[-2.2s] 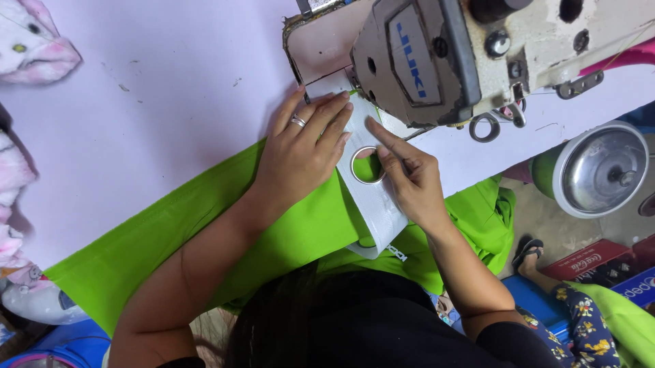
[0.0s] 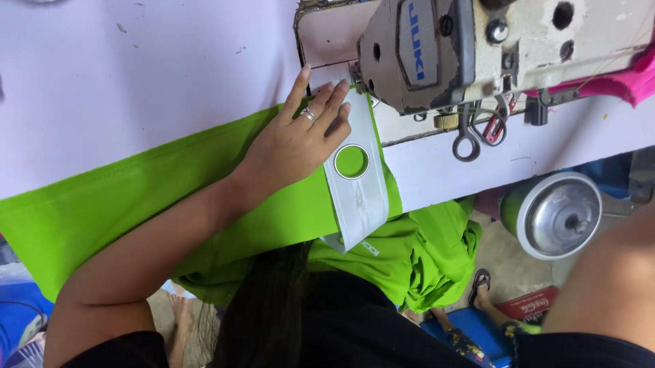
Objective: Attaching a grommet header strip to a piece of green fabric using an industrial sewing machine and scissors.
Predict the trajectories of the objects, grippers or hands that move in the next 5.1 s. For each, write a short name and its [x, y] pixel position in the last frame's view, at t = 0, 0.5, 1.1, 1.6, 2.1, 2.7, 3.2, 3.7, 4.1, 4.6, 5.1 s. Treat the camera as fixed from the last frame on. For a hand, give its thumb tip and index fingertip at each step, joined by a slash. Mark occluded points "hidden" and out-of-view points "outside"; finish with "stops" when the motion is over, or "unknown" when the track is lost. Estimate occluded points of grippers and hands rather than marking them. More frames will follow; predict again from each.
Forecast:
green fabric: [271, 215] [269, 210] [282, 221] [268, 247] [274, 228] [289, 234] [297, 222] [294, 221] [291, 206] stops
white grommet header strip: [357, 189] [357, 184] [366, 198] [361, 213] [371, 220] [364, 260] [349, 261] [354, 269] [358, 253] stops
left hand: [339, 118]/[339, 114] [336, 119]/[340, 109] [342, 131]/[346, 118] [343, 146]/[346, 130] [357, 156]/[354, 130] [369, 130]/[349, 110] [366, 125]/[345, 114] [358, 110]/[347, 118] [351, 94]/[345, 94] [349, 73]/[348, 73] [343, 83]/[346, 67]

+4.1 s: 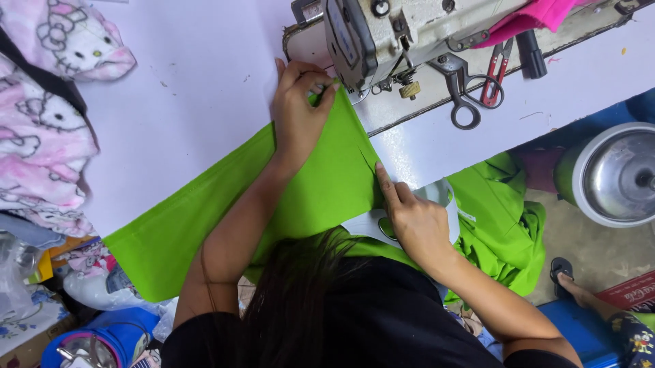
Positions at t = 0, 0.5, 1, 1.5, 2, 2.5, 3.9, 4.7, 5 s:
green fabric: [307, 189] [308, 188] [311, 187] [314, 186] [318, 190] [317, 189] [288, 182] [270, 206] [256, 197]
white grommet header strip: [377, 225] [376, 222] [380, 224] [381, 222] [381, 225] [380, 225] [379, 235] [382, 258] [383, 263]
left hand: [337, 85]/[330, 86] [333, 69]/[331, 69] [330, 78]/[327, 64] [317, 78]/[318, 71] [326, 77]/[323, 69] [324, 75]/[317, 59] [267, 180]/[236, 149] [238, 171]/[222, 149] [377, 189]/[377, 153]
right hand: [409, 201]/[383, 166] [410, 192]/[387, 154] [414, 196]/[390, 158] [411, 192]/[391, 153] [412, 197]/[391, 158] [413, 199]/[390, 159] [400, 201]/[388, 167] [402, 224]/[389, 203] [402, 231]/[384, 206]

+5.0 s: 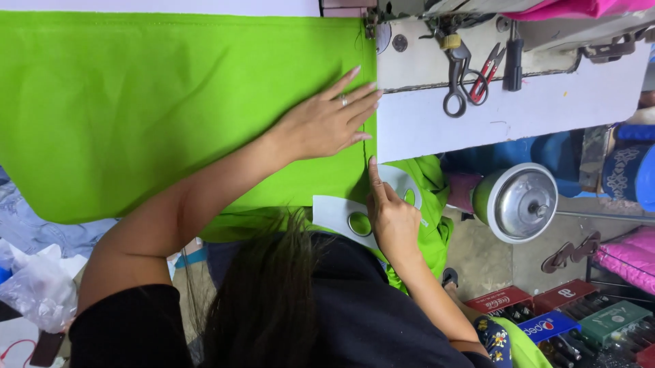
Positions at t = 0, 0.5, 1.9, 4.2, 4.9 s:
green fabric: [235, 118] [235, 110] [227, 104] [229, 85] [233, 72]
white grommet header strip: [353, 220] [397, 139] [357, 101] [357, 117] [357, 106]
left hand: [372, 141]/[380, 107] [364, 136]/[365, 118] [334, 162]/[347, 141] [347, 64]/[367, 45] [345, 52]/[365, 40]
right hand: [377, 193]/[371, 162] [407, 116]/[402, 107] [378, 55]/[376, 34] [592, 65]/[602, 63] [566, 68]/[585, 43]

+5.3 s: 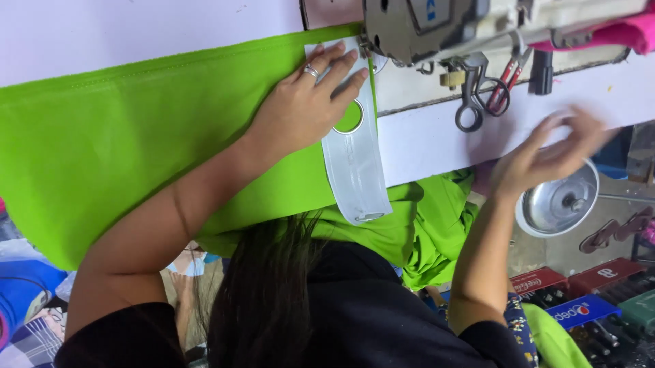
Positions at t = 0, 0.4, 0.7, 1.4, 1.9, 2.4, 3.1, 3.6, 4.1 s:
green fabric: [215, 128] [231, 177] [243, 219] [434, 266] [298, 180] [236, 169] [228, 176] [226, 167] [230, 158]
white grommet header strip: [353, 153] [355, 183] [339, 221] [301, 229] [372, 192] [362, 202] [369, 203] [382, 199] [386, 187]
left hand: [339, 85]/[361, 70] [331, 240]/[400, 180] [370, 218]/[395, 188] [517, 245]/[567, 236] [404, 203]/[428, 187] [362, 204]/[385, 184] [352, 197]/[372, 178] [354, 173]/[372, 151] [358, 147]/[374, 121]
right hand: [547, 127]/[579, 120] [386, 262]/[393, 267] [387, 342]/[377, 320] [356, 229]/[357, 227] [387, 225]/[384, 225] [387, 229]/[383, 238] [383, 241]/[387, 255] [390, 222]/[386, 210] [402, 200]/[391, 161]

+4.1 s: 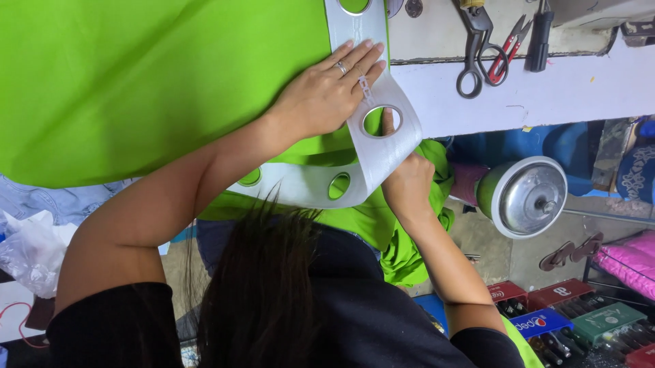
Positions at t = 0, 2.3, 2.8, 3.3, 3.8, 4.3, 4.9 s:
green fabric: [225, 87] [241, 111] [236, 114] [247, 118] [233, 123] [223, 122] [208, 103]
white grommet header strip: [381, 151] [351, 163] [357, 163] [354, 173] [356, 174] [360, 157] [351, 143]
left hand: [363, 89]/[383, 62] [55, 32]/[75, 30] [366, 134]/[397, 115] [360, 138]/[387, 120] [346, 140]/[378, 117] [340, 128]/[377, 94] [335, 101]/[374, 61]
right hand: [395, 165]/[390, 118] [365, 167]/[395, 134] [372, 194]/[381, 184] [384, 216]/[380, 182] [377, 206]/[376, 186] [384, 184]/[379, 158] [391, 152]/[387, 122]

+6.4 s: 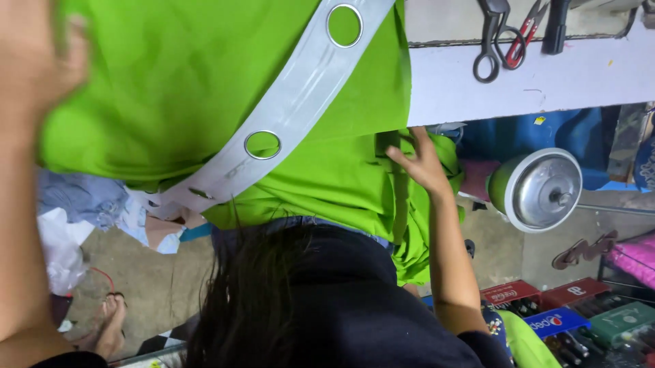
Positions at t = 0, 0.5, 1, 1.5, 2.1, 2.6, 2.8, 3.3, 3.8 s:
green fabric: [225, 97] [250, 141] [262, 98] [255, 104] [245, 113] [241, 108] [240, 105] [224, 91] [210, 76]
white grommet header strip: [287, 112] [346, 132] [358, 171] [366, 167] [378, 156] [378, 140] [379, 129] [373, 117] [375, 96]
left hand: [73, 19]/outside [338, 101]/[387, 90] [375, 123]/[403, 106] [378, 129]/[399, 106] [369, 116]/[398, 91] [368, 100]/[398, 69] [367, 90]/[398, 59] [347, 65]/[389, 32] [349, 54]/[393, 9]
right hand: [389, 149]/[411, 123] [400, 170]/[408, 159] [401, 197]/[395, 170] [389, 190]/[390, 170] [397, 172]/[395, 154] [406, 157]/[396, 132] [401, 145]/[397, 123] [403, 128]/[395, 99] [404, 106]/[395, 79]

